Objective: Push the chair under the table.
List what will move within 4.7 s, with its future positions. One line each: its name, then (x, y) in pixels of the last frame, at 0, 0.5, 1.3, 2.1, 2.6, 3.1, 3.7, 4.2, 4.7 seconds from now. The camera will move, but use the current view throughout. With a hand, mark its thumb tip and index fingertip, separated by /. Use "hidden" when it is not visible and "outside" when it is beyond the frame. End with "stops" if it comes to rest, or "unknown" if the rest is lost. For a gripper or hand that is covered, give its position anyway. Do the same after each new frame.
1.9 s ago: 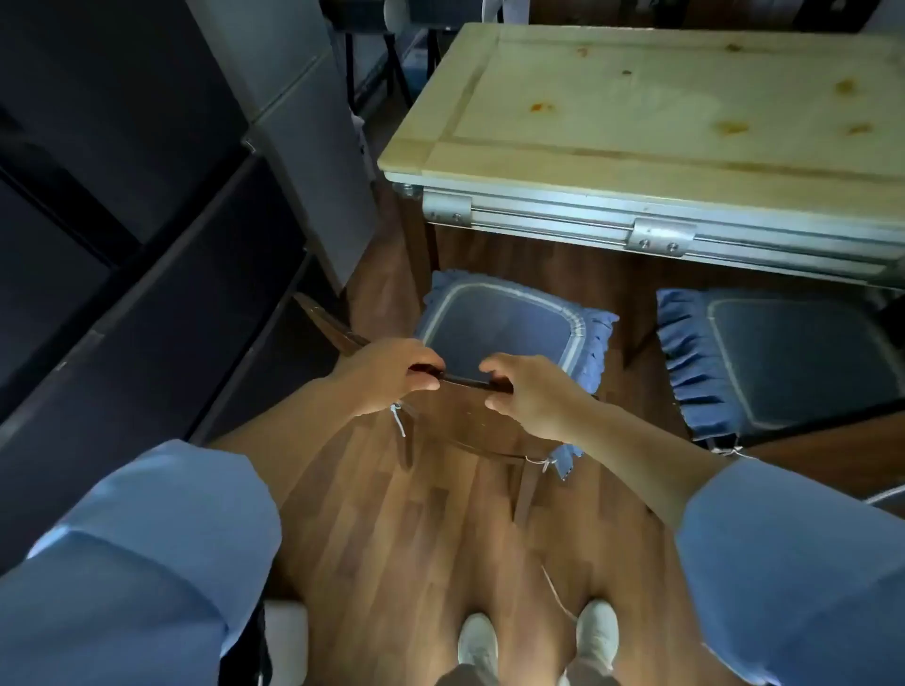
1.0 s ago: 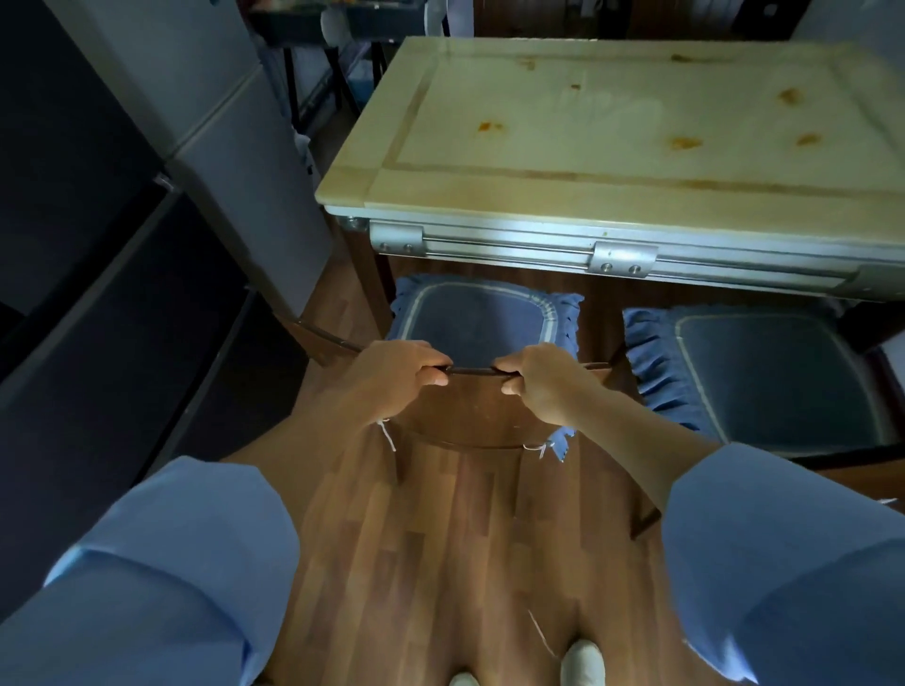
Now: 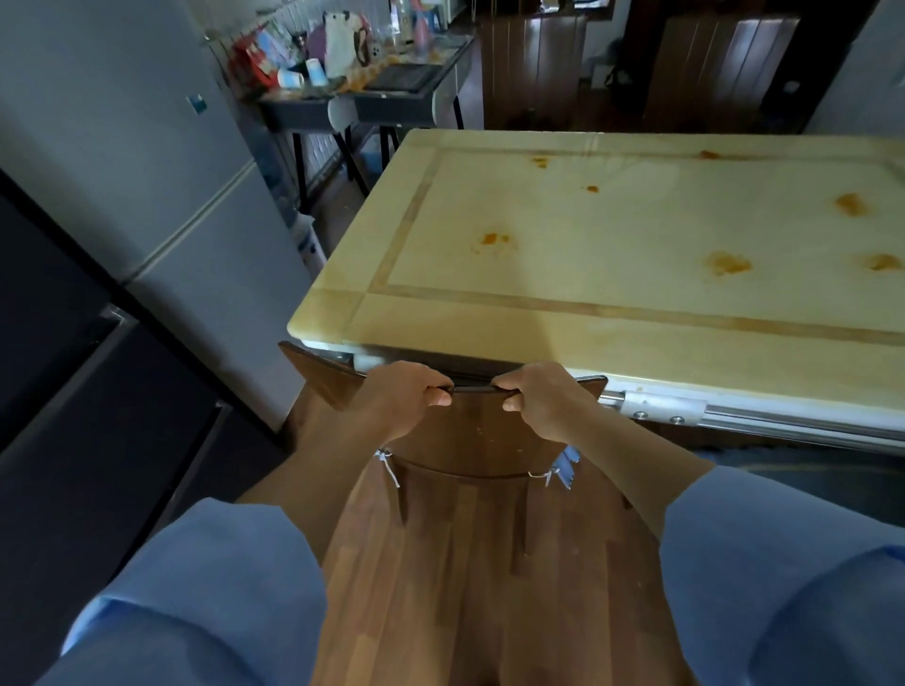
wooden chair with blue cushion: (460, 429) (464, 396) (489, 420) (472, 391) (512, 401) stops
wooden chair with blue cushion: (820, 484) (820, 484) (820, 484) (820, 484) (820, 484) outside outside outside outside
left hand: (447, 391)/(452, 378) (455, 343)/(464, 345) (491, 370)/(499, 372) (574, 343)/(575, 328) outside outside outside outside (904, 450)/(899, 436)
right hand: (511, 396)/(494, 373) (512, 348)/(517, 354) (541, 379)/(543, 376) (631, 356)/(618, 345) outside outside outside outside outside

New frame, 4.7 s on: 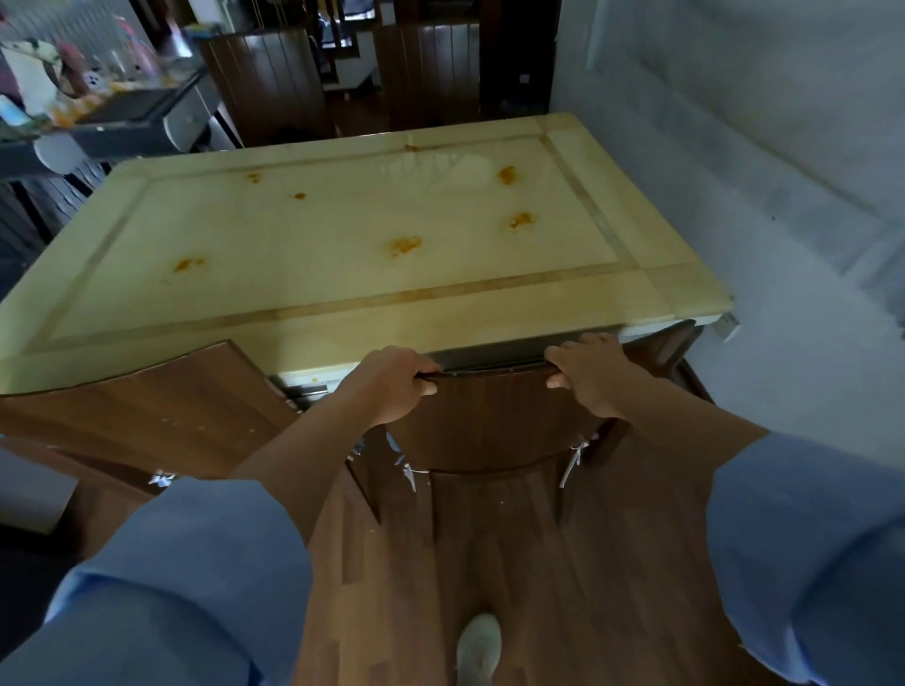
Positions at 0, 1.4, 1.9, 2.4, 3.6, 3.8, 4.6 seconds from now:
wooden chair with blue cushion: (488, 421) (472, 372) (528, 351) stops
left hand: (431, 380)/(440, 368) (417, 303)/(424, 276) (692, 198)/(702, 181) (816, 135)/(808, 125) (628, 40)/(615, 37) (601, 31)/(589, 28) outside
right hand: (549, 375)/(544, 357) (476, 295)/(466, 273) (769, 194)/(760, 183) (853, 131)/(840, 137) (632, 45)/(618, 42) (608, 27)/(596, 27) outside

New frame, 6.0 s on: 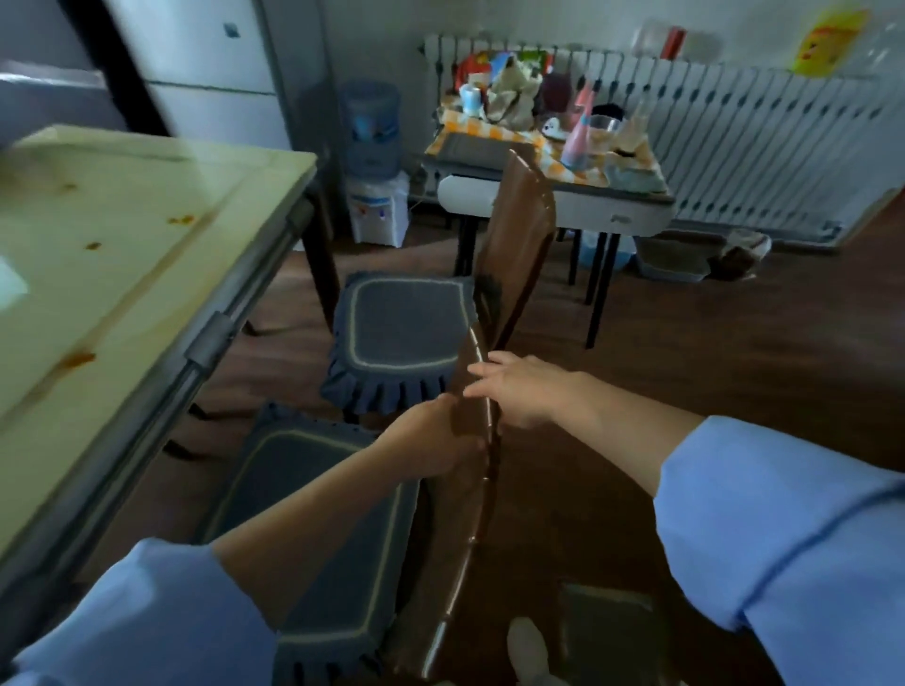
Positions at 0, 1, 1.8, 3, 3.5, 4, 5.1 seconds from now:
wooden chair with blue cushion: (389, 516) (389, 516) (386, 481) (167, 456) (156, 454) (155, 460) (146, 476)
left hand: (481, 435)/(464, 414) (441, 467)/(402, 461) (419, 486)/(399, 466) (98, 448)/(70, 463) (74, 440)/(53, 458) (77, 442)/(55, 461) (373, 213)/(356, 213)
right hand: (505, 410)/(459, 389) (499, 446)/(445, 438) (437, 408)/(425, 413) (159, 368)/(143, 357) (143, 361)/(132, 353) (144, 367)/(130, 356) (388, 201)/(365, 196)

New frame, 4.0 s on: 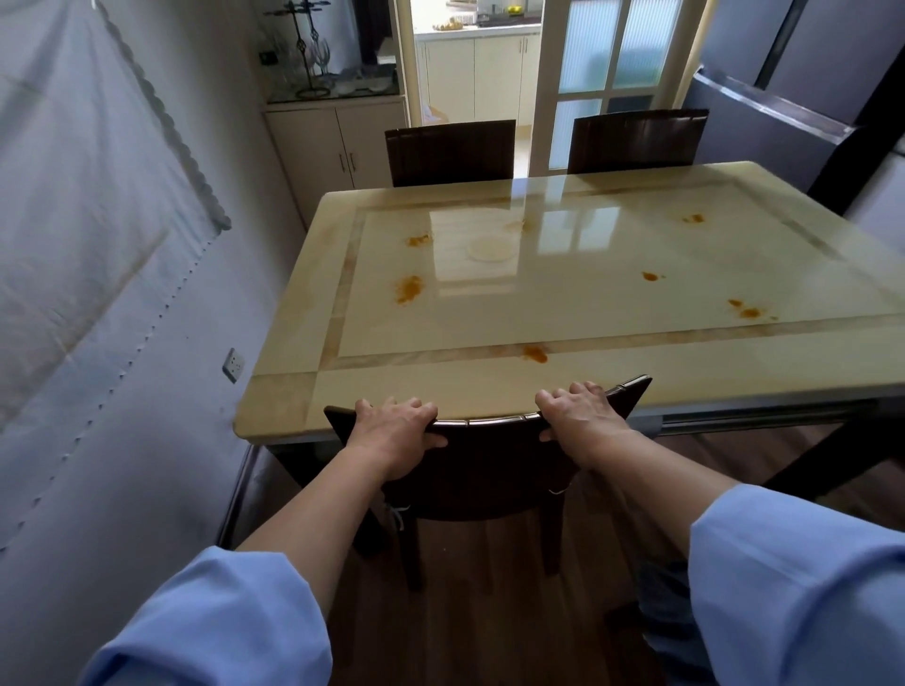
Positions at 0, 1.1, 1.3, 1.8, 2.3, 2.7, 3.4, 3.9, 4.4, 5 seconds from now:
wooden chair with blue cushion: (672, 615) (672, 615) (672, 615) (672, 615) outside outside (859, 552) (809, 460) (809, 452) (831, 454)
left hand: (444, 433)/(427, 426) outside outside unknown
right hand: (539, 425)/(545, 405) outside outside outside unknown

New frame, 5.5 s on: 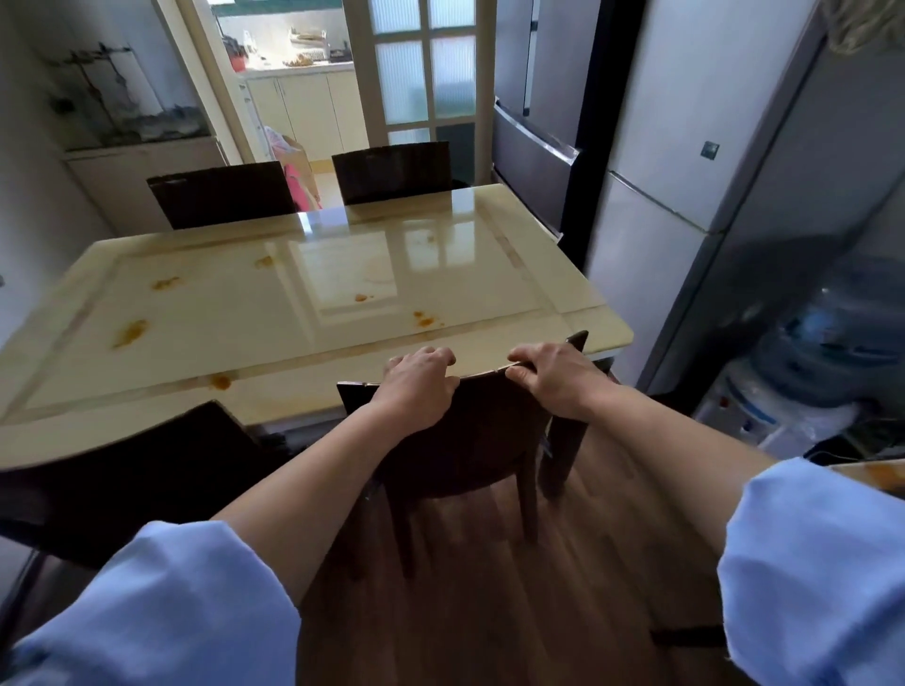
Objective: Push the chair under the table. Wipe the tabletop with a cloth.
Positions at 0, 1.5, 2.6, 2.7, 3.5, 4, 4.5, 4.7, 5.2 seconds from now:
wooden chair with blue cushion: (467, 436) hidden (503, 426) (503, 426) (503, 426) (503, 426) hidden hidden hidden
gray cleaning cloth: hidden hidden hidden outside (452, 313) (184, 310) (21, 347) outside (1, 430)

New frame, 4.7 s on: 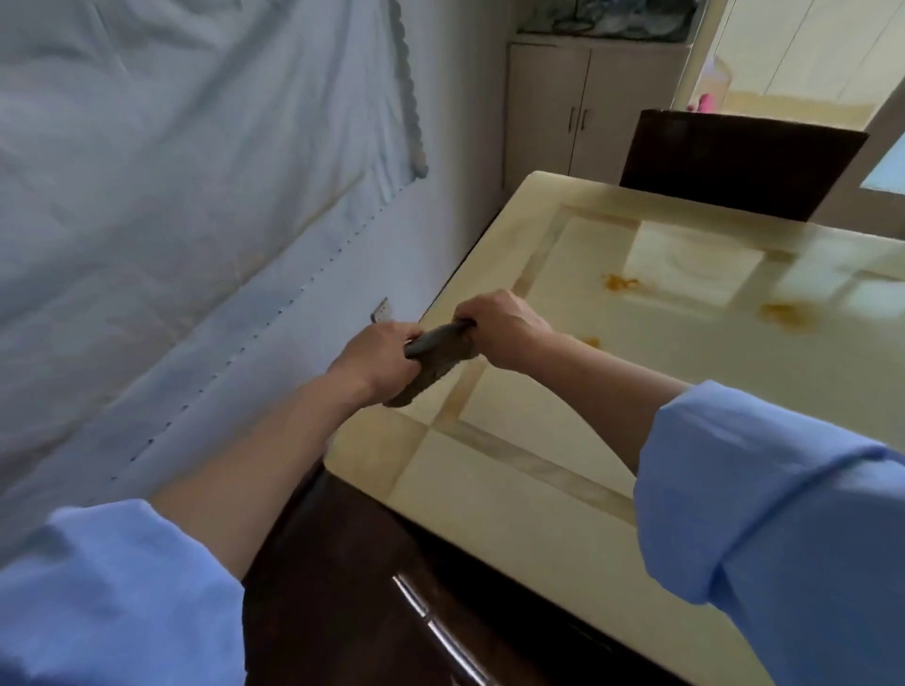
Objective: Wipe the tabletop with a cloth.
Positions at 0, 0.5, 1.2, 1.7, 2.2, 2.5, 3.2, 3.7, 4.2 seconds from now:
gray cleaning cloth: (431, 359) (426, 417) (491, 417) (472, 369) (481, 346) (594, 369) (514, 320) (577, 311) (630, 294)
left hand: (413, 361)/(421, 363) (447, 424)/(433, 386) (529, 428)/(502, 386) (505, 370)/(476, 337) (502, 345)/(477, 315) (622, 384)/(625, 347) (536, 322)/(519, 294) (595, 315)/(585, 283) (655, 301)/(651, 275)
right hand: (482, 326)/(465, 336) (530, 384)/(511, 378) (612, 428)/(627, 406) (609, 448)/(650, 389) (620, 434)/(677, 380) (644, 402)/(671, 379) (640, 379)/(665, 372) (642, 360)/(666, 347) (643, 331)/(666, 321)

